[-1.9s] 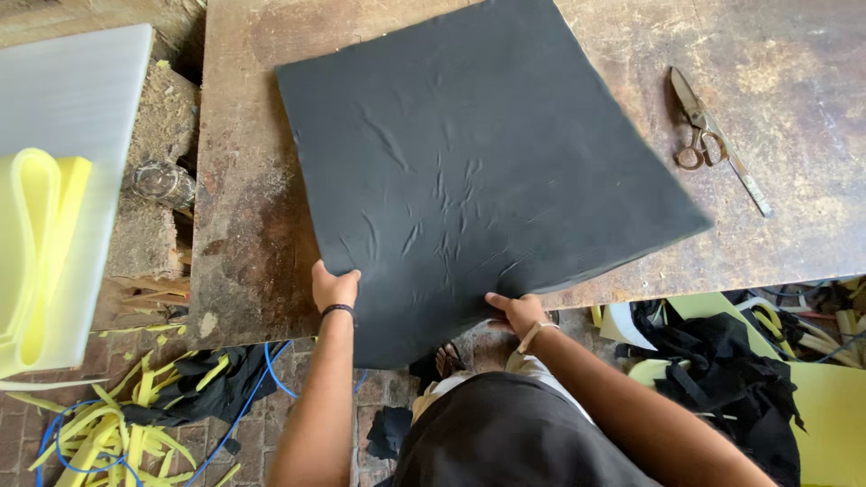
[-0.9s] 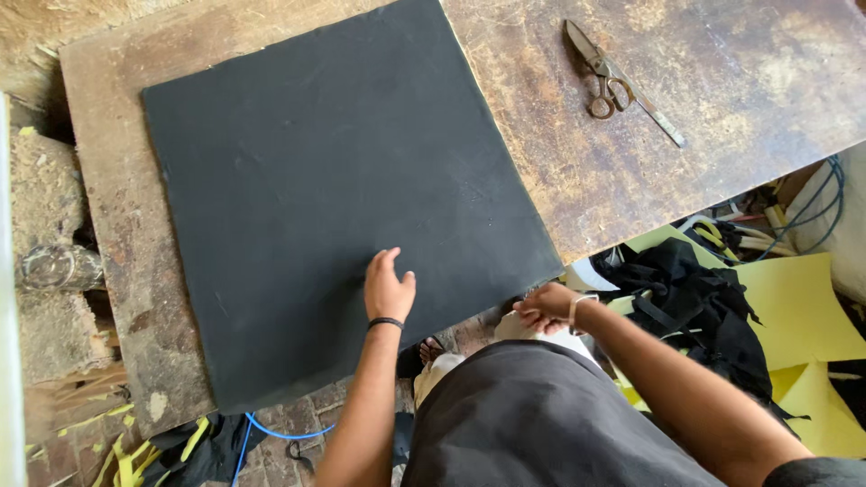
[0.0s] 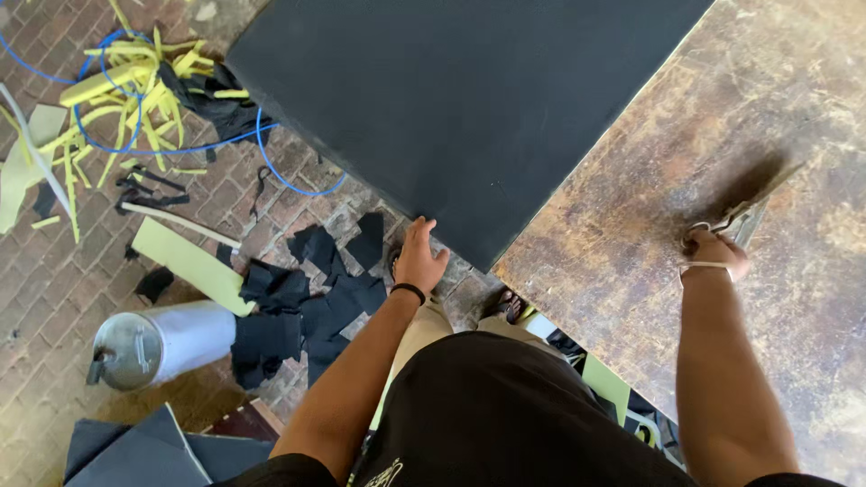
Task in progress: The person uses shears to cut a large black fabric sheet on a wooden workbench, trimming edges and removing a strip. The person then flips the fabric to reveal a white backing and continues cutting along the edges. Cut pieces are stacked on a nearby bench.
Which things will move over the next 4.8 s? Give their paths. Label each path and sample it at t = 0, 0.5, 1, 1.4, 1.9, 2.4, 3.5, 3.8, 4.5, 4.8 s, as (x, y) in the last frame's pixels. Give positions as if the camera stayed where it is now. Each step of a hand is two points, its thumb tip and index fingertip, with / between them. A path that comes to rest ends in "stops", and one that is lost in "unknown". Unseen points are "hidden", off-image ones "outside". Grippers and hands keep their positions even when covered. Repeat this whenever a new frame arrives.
large metal shears: (741, 216) (575, 262) (520, 293) (501, 278) (496, 272) (482, 262) (437, 225) (422, 213) (467, 238) (434, 215)
left hand: (445, 250)/(432, 219) (435, 231)/(437, 236) (430, 234)/(433, 236) (425, 242)/(427, 244) (422, 247)/(425, 246) (424, 247)/(427, 246) (407, 246)/(409, 240) (402, 237)/(405, 233) (392, 186)/(393, 194) (387, 188)/(390, 194)
right hand: (686, 233)/(706, 236) (577, 302)/(573, 308) (543, 328)/(545, 325) (523, 312)/(530, 318) (515, 305)/(527, 313) (503, 292)/(511, 301) (452, 249)/(473, 261) (435, 242)/(456, 251) (495, 268)/(498, 274) (447, 239)/(464, 252)

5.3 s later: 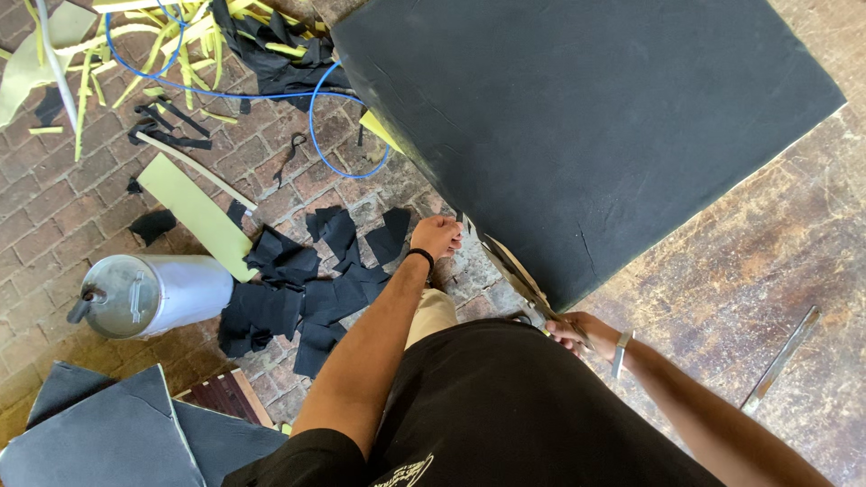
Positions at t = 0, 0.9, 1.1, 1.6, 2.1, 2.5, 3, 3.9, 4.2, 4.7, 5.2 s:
large metal shears: (534, 298) (512, 265) (488, 242) (461, 211) (417, 162) (418, 151) (394, 127) (357, 88) (324, 63) (324, 48) outside
narrow black fabric strip: hidden hidden (456, 213) (437, 207) (409, 192) (395, 141) (373, 120) (325, 80) (302, 86) (272, 66) (235, 23)
left hand: (459, 226)/(458, 225) (459, 227)/(456, 228) (458, 229)/(455, 232) (449, 240)/(444, 246) (420, 248)/(416, 249) (381, 145)/(373, 149) (372, 118)/(369, 129) (333, 120)/(325, 126) (297, 132)/(295, 135) (238, 95)/(240, 98) (229, 29)/(225, 35)
right hand: (548, 324)/(554, 339) (522, 290)/(533, 306) (496, 265)/(509, 283) (463, 228)/(479, 248) (413, 181)/(428, 197) (411, 170)/(429, 187) (390, 145)/(403, 163) (349, 98)/(364, 113) (310, 73)/(327, 93) (305, 56)/(317, 77) (296, 7)/(309, 28)

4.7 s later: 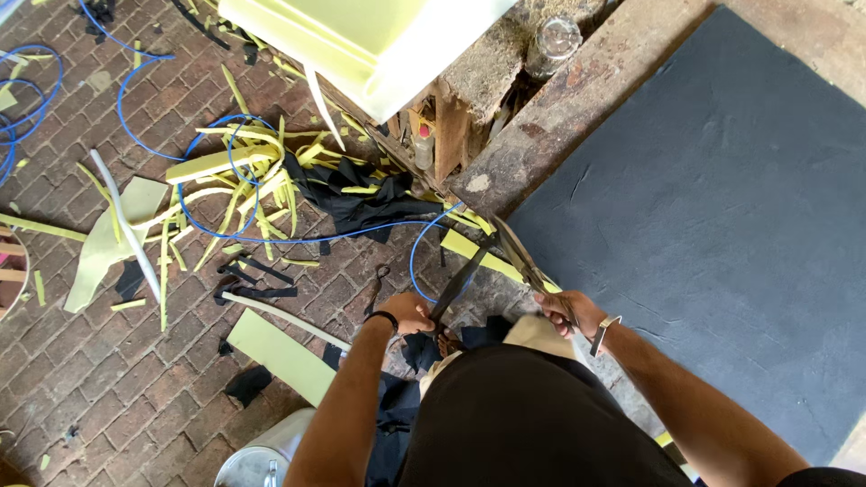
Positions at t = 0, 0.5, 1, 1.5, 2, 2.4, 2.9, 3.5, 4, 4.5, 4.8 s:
square black-and-white padded fabric sheet: (724, 257) (724, 257) (724, 257) (724, 257) (724, 257) (724, 257) (724, 257) (724, 257) (705, 220) (710, 211) (715, 215)
large metal shears: (532, 272) (505, 212) (491, 153) (437, 102) (396, 52) (407, 11) outside stops
narrow black fabric strip: (456, 284) (403, 242) (422, 206) hidden hidden hidden hidden hidden hidden hidden hidden
left hand: (431, 327)/(425, 324) (402, 253)/(390, 255) (411, 191)/(402, 170) (427, 61)/(422, 59) (358, 39)/(371, 14) (356, 33)/outside (363, 46)/(379, 20) (412, 73)/(420, 34) (506, 222)/(516, 190) (526, 196)/(511, 202) (523, 196)/(509, 203)
right hand: (534, 299)/(546, 316) (504, 242)/(518, 258) (498, 178)/(505, 201) (449, 124)/(444, 154) (375, 68)/(376, 90) (371, 37)/(384, 36) (460, 139)/(466, 143) (558, 300)/(576, 321) (630, 333)/(628, 338) (642, 327)/(635, 337) (642, 325)/(634, 331)

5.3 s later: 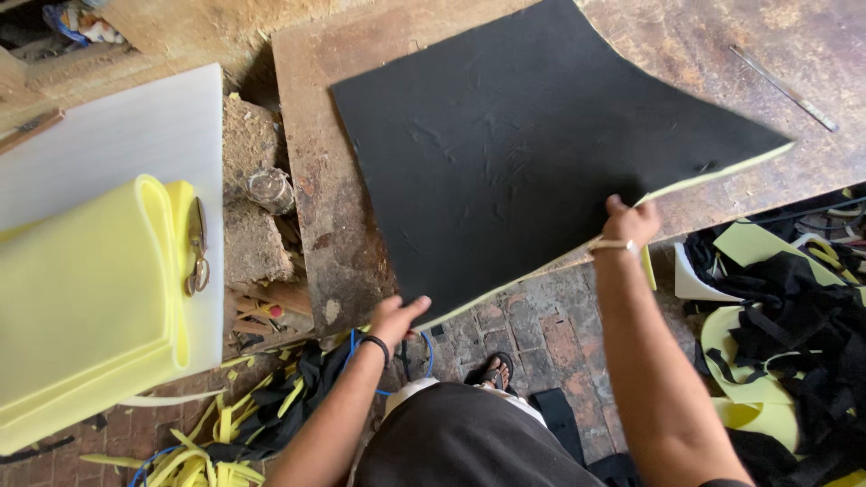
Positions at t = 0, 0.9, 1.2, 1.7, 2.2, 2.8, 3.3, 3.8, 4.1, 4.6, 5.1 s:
square black-and-white padded fabric sheet: (507, 156) (449, 155) (490, 162) (515, 137) (515, 104) (537, 52) stops
left hand: (424, 302)/(420, 312) (392, 327)/(393, 316) (401, 285)/(402, 287) (410, 291)/(400, 302) (413, 287)/(406, 293) (412, 267)/(378, 241) (489, 231)/(445, 194) (494, 228)/(454, 187) (549, 221)/(537, 175) (682, 377)/(702, 349) outside
right hand: (612, 197)/(622, 183) (473, 247)/(450, 252) (499, 284)/(492, 269) (641, 129)/(654, 134) (637, 144)/(650, 126) (546, 209)/(538, 188) (547, 196)/(562, 160) (646, 195)/(682, 177) (683, 253)/(707, 237) outside outside

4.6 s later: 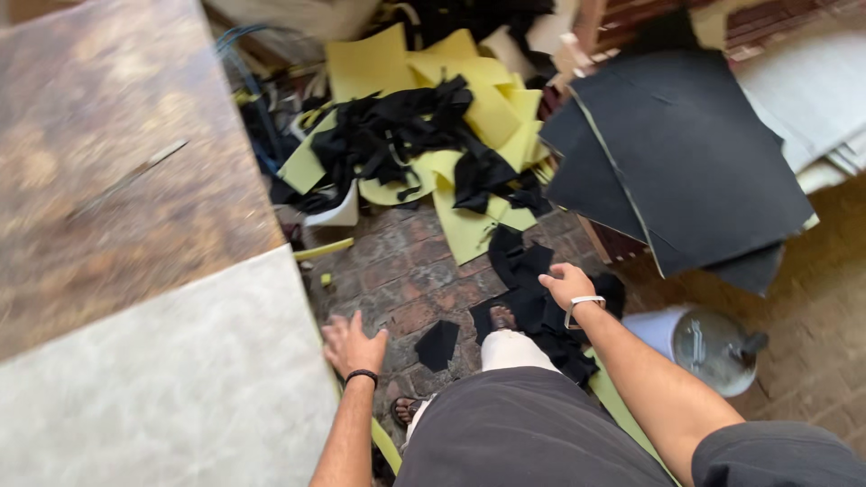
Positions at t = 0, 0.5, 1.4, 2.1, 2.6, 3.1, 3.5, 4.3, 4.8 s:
square black-and-white padded fabric sheet: (690, 156) (690, 156) (777, 242) (717, 71) (205, 218) (185, 393) (172, 388) (156, 420) (148, 371)
left hand: (384, 335)/(360, 317) (495, 338)/(488, 324) (505, 400)/(503, 382) (502, 275)/(471, 214) (364, 366)/(347, 371) (320, 418)/(323, 414) outside (314, 458)/(326, 460) outside
right hand: (540, 279)/(552, 269) (645, 330)/(647, 334) (695, 359)/(681, 364) (567, 158)/(574, 124) (212, 450)/(165, 460) (305, 387)/(293, 376) (266, 246)/(263, 228) (207, 262)/(199, 255) (235, 240)/(234, 236)

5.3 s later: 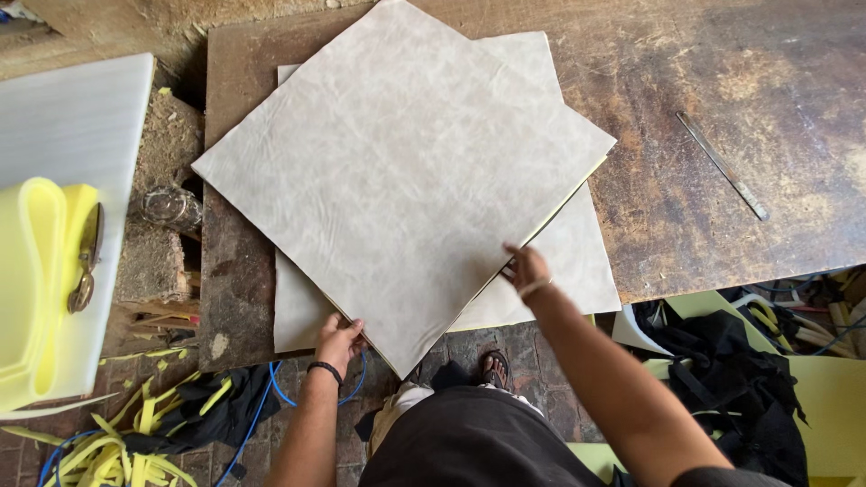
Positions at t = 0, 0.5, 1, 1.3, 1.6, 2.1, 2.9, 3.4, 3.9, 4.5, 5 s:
large metal shears: (88, 258) (88, 258) (88, 258) (88, 258) (88, 258) (61, 295) (298, 349) (551, 328) (632, 308) (627, 302) (584, 299)
square black-and-white padded fabric sheet: (402, 176) (425, 212) (412, 212) (426, 204) (439, 202) (439, 202) (439, 202) (439, 202) (447, 188) (435, 199) (445, 182)
left hand: (359, 320)/(354, 315) (274, 327)/(266, 316) (267, 356)/(252, 348) (279, 373)/(269, 369) (232, 378)/(223, 375) (88, 327)/(69, 315) (318, 365)/(319, 377) (523, 338)/(521, 339) (498, 317)/(500, 320) (535, 316)/(538, 316) (542, 311)/(540, 311)
right hand: (502, 247)/(508, 247) (440, 351)/(440, 350) (420, 360)/(419, 369) (414, 382)/(418, 401) (362, 350)/(362, 356) (279, 328)/(286, 331) (305, 406)/(299, 396) (532, 375)/(539, 384) (644, 339)/(652, 360) (686, 307)/(684, 309) (633, 316)/(635, 318)

